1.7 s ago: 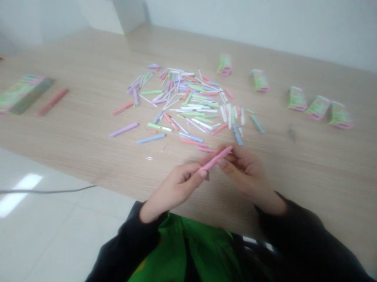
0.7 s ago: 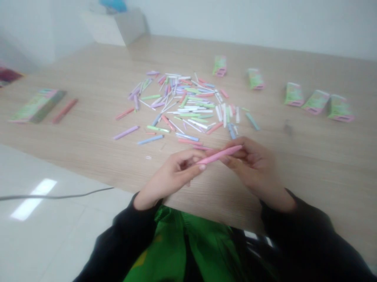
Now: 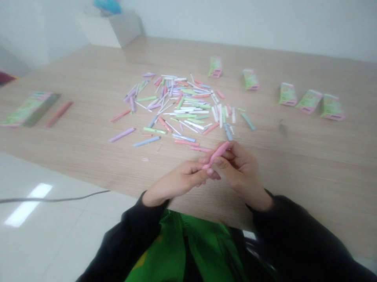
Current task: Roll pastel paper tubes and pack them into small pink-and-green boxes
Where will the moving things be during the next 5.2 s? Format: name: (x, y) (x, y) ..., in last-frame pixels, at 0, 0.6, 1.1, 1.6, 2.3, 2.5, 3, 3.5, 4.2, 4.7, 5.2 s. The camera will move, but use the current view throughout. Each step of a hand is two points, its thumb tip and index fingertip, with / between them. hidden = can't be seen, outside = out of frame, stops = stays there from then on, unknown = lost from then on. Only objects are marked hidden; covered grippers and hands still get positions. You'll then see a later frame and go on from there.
left hand: (218, 170)/(216, 187) (212, 164)/(210, 171) (200, 150)/(207, 171) (207, 154)/(202, 166) (204, 155)/(210, 175) (211, 160)/(208, 158) (212, 159)/(211, 157) (211, 161)/(212, 156) (208, 160)/(216, 174) (207, 159)/(211, 157) (209, 162)/(211, 168)
right hand: (212, 157)/(216, 158) (220, 151)/(225, 150) (214, 152)/(220, 153) (209, 156)/(218, 153) (208, 158)/(218, 153) (211, 154)/(220, 150) (211, 154)/(219, 149) (212, 154)/(218, 150) (213, 154)/(221, 153) (214, 151)/(220, 151) (209, 159)/(215, 158)

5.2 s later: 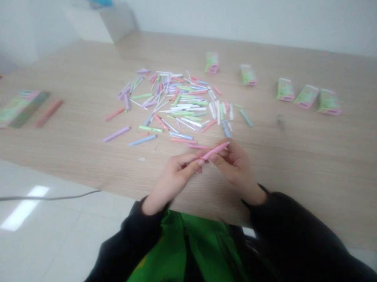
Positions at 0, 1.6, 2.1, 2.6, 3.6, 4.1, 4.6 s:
pink pen: (213, 154) (232, 156) (229, 155) (234, 152) (242, 167) hidden hidden
long pink-and-green box: (22, 109) (22, 109) (8, 97) (46, 116) (158, 171) (134, 173) (105, 176)
right hand: (207, 157)/(213, 156) (235, 150)/(237, 151) (232, 149)/(232, 154) (234, 145)/(236, 149) unknown

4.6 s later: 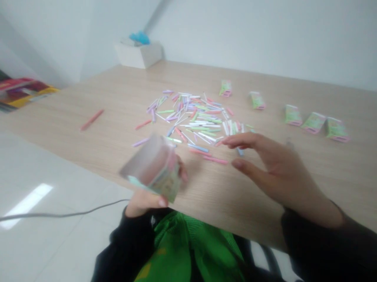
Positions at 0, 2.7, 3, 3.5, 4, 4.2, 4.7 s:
coral red pen: (92, 120) hidden (153, 177) hidden hidden hidden hidden
long pink-and-green box: (156, 171) (133, 180) (142, 176) (103, 146) (94, 121) (101, 129) (98, 130)
left hand: (154, 200)/(170, 159) (153, 212)/(167, 164) (162, 204)/(171, 165) (131, 157)/(128, 138) (108, 122)/(106, 125) (118, 125)/(114, 132) (169, 139)/(171, 138)
right hand: (229, 158)/(224, 147) (121, 153)/(150, 169) (150, 189)/(141, 195) (201, 157)/(196, 161) (237, 174)/(232, 178) (233, 174)/(229, 180) (238, 174)/(232, 177)

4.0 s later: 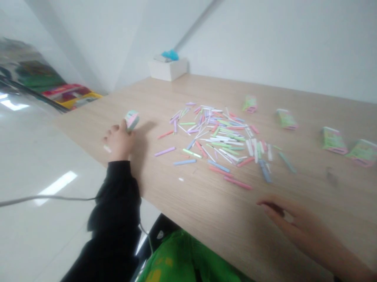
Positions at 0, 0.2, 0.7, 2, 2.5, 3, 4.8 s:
long pink-and-green box: (125, 128) (129, 135) stops
green pen barrel: (192, 153) (192, 153) (193, 153) (214, 170) (218, 171) (146, 131) (189, 160)
left hand: (135, 130)/(133, 131) (143, 132)/(138, 138) (188, 152)/(190, 151) (211, 172)/(214, 172) (216, 170)/(220, 171) (161, 130)/(165, 135) (191, 152)/(192, 152)
right hand: (264, 206)/(257, 209) (258, 204)/(252, 209) (263, 204)/(255, 205) (245, 194)/(237, 193) (242, 192)/(238, 190) (245, 192)/(241, 189) unknown

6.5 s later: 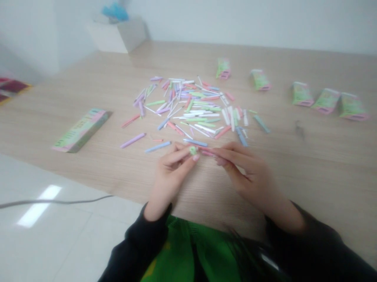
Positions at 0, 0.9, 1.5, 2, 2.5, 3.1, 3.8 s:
green pen barrel: (193, 151) (185, 161) (191, 165) (194, 166) (188, 176) stops
tiny white pen part: (214, 156) (214, 158) (206, 165) (189, 165) (173, 165) (133, 156) hidden
left hand: (199, 157)/(203, 149) (190, 162)/(194, 159) (196, 170)/(197, 169) (195, 171)/(195, 174) (174, 169)/(174, 170) (137, 159)/(134, 160) (137, 153)/(144, 152)
right hand: (219, 159)/(204, 153) (220, 160)/(213, 155) (213, 166)/(206, 166) (206, 159)/(203, 157) (199, 122)/(196, 125) (214, 113)/(212, 117) (148, 107)/(142, 114)

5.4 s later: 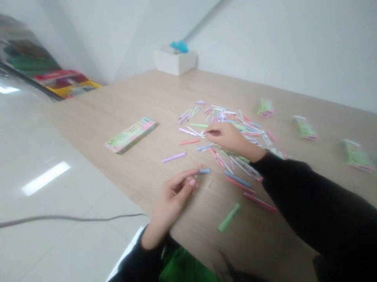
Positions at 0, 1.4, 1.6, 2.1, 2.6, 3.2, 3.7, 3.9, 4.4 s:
green pen barrel: (229, 217) (229, 217) (230, 216) (231, 213) (233, 210) (253, 217) (277, 234) (278, 238) (291, 246)
thin green pen plunger: (205, 132) (275, 232) (278, 237) (277, 238) (293, 244) (314, 251) (314, 241) (302, 236) (312, 240)
left hand: (197, 180)/(200, 171) (263, 227)/(266, 229) (271, 235)/(273, 241) (268, 225)/(264, 234) (236, 212)/(225, 207) (250, 195)/(244, 205) (267, 233)/(254, 229) (268, 236)/(256, 233) (279, 244)/(279, 240)
right hand: (208, 136)/(203, 139) (297, 237)/(284, 251) (298, 246)/(282, 260) (286, 236)/(279, 242) (278, 239)/(262, 236) (319, 256)/(318, 259) (324, 247)/(315, 244) (314, 239)/(305, 235) (313, 242)/(293, 230)

